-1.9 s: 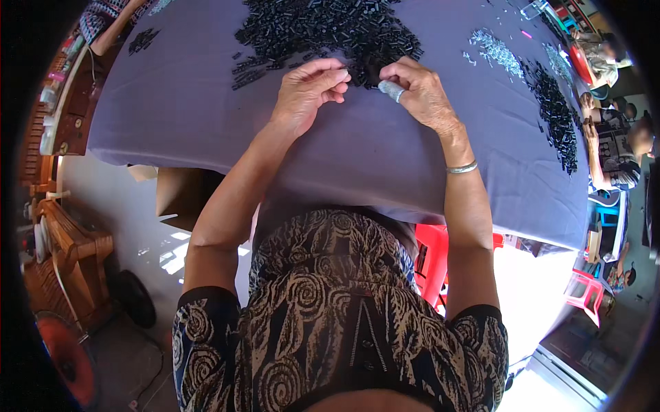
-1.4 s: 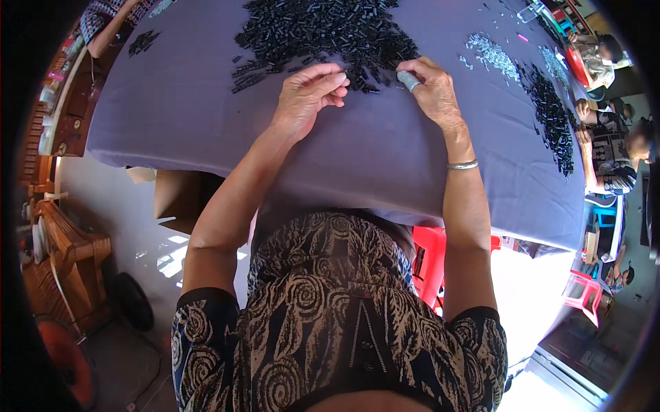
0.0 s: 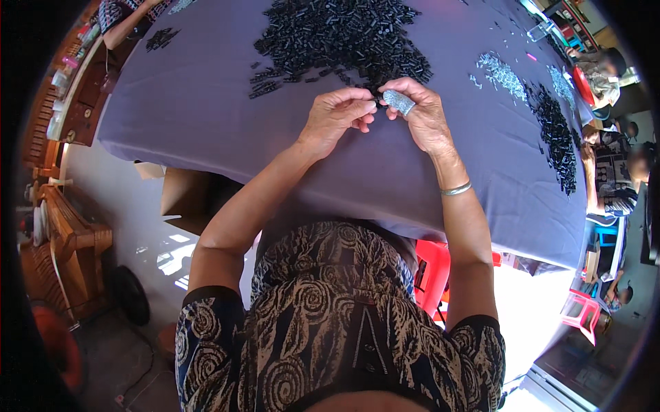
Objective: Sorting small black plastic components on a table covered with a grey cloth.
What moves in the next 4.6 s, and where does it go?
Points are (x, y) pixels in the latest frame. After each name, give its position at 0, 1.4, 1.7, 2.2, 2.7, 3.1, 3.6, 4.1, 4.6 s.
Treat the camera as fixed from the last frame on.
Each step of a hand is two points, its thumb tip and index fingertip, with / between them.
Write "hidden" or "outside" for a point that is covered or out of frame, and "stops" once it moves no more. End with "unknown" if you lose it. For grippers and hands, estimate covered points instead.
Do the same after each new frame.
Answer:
left hand: (370, 105)/(373, 98) (375, 108)/(380, 108) (366, 102)/(371, 97) (375, 103)/(379, 100) (375, 103)/(377, 111) (377, 103)/(381, 109) (375, 107)/(381, 116) (370, 105)/(374, 98) (375, 106)/(379, 109)
right hand: (387, 98)/(383, 91) (391, 108)/(386, 100) (383, 102)/(380, 92) (390, 103)/(391, 98) (385, 103)/(385, 98) (395, 92)/(392, 100) (384, 100)/(384, 104) (382, 95)/(379, 104) (382, 93)/(379, 104)

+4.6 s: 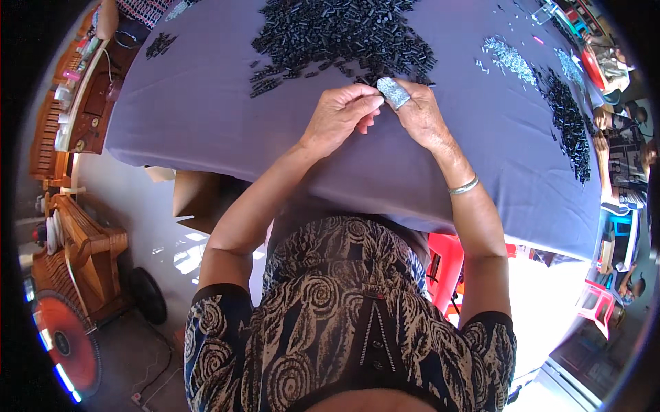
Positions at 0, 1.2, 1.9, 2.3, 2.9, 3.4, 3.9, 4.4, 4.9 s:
small black plastic component: hidden hidden hidden hidden hidden hidden (436, 81) (410, 79) (399, 75)
left hand: (378, 98)/(383, 101) (385, 110)/(387, 99) (329, 93)/(329, 83) (310, 83)/(310, 72) (381, 114)/(383, 109) (429, 87)/(432, 81) (431, 87)/(436, 79) (401, 84)/(406, 73) (392, 74)/(394, 66)
right hand: (384, 84)/(383, 95) (389, 93)/(399, 116) (443, 72)/(442, 72) (426, 88)/(426, 83) (433, 77)/(434, 73) (470, 66)/(468, 58) (470, 64)/(466, 58) (429, 71)/(423, 66) (426, 70)/(420, 66)

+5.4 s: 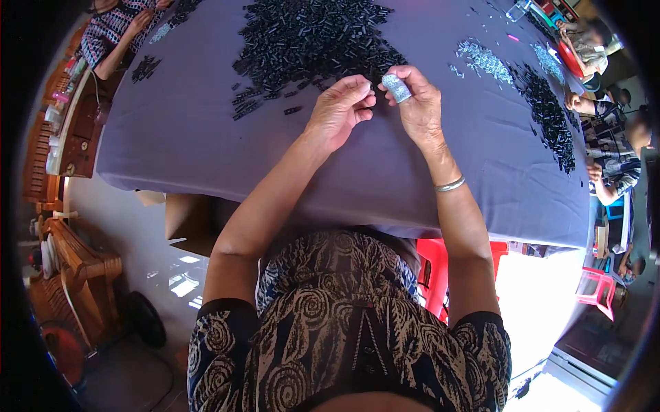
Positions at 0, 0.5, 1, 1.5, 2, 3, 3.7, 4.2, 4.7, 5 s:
left hand: (365, 85)/(367, 83) (369, 87)/(370, 88) (359, 82)/(361, 82) (373, 92)/(376, 85) (366, 91)/(366, 82) (349, 78)/(348, 69) (348, 77)/(346, 69) (349, 78)/(347, 70) stops
right hand: (386, 81)/(385, 75) (383, 87)/(382, 77) (383, 83)/(374, 75) (382, 88)/(383, 82) (409, 75)/(402, 71) (407, 86)/(403, 77) (412, 83)/(408, 75) (407, 91)/(400, 83) (418, 81)/(411, 72) (416, 83)/(408, 75)

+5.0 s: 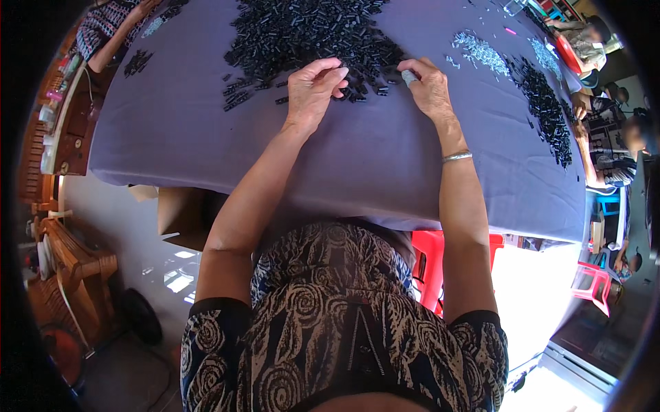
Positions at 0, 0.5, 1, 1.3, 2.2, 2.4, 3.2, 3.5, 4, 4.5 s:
left hand: (346, 71)/(343, 63) (348, 72)/(344, 63) (354, 76)/(351, 68) (362, 82)/(361, 73) (363, 86)/(365, 76) (365, 87)/(366, 77) (366, 88)/(368, 77) (366, 88)/(367, 76) (367, 91)/(370, 82) (370, 92)/(374, 87)
right hand: (411, 74)/(402, 65) (388, 76)/(381, 67) (390, 79)/(382, 72) (388, 72)/(381, 63) (380, 77)/(374, 73) (380, 77)/(374, 73) (391, 74)/(383, 69) (385, 77)/(378, 72) (381, 84)/(376, 79) (383, 82)/(379, 82)

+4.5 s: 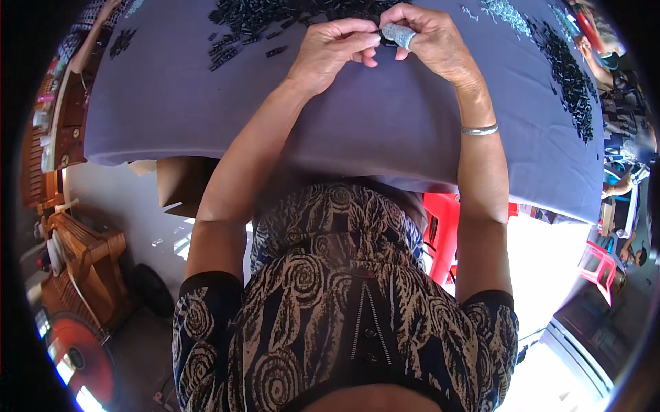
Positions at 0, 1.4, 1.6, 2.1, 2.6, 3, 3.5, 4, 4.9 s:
small bunch of black plastic components: (224, 50) (224, 50) (224, 50) (224, 50) (224, 50) (224, 50) (224, 50) (224, 50) (236, 43)
left hand: (376, 40)/(382, 35) (384, 39)/(386, 26) (388, 42)/(390, 29) (382, 35)/(384, 25) (287, 14)/(286, 5) (281, 54)/(279, 45) (232, 80)/(232, 70) (199, 63)/(196, 55) (242, 42)/(239, 35)
right hand: (392, 29)/(386, 29) (406, 18)/(386, 44) (396, 22)/(390, 45) (393, 15)/(386, 40) (437, 4)/(427, 24) (419, 15)/(419, 23) (423, 19)/(419, 17) (420, 20)/(418, 18) (417, 19)/(411, 20)

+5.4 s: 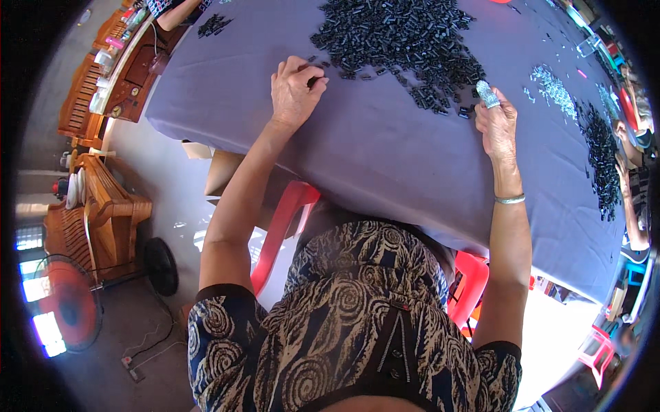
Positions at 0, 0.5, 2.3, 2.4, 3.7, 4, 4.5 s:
left hand: (324, 80)/(320, 75) (295, 63)/(295, 56) (340, 67)/(342, 59) (344, 68)/(346, 60) (360, 99)/(363, 91) (420, 117)/(428, 110) (428, 117)/(433, 108)
right hand: (485, 95)/(482, 95) (483, 94)/(482, 96) (480, 94)/(474, 93) (479, 93)/(474, 92) (481, 92)/(481, 95) (483, 90)/(480, 89) (456, 112)/(448, 107)

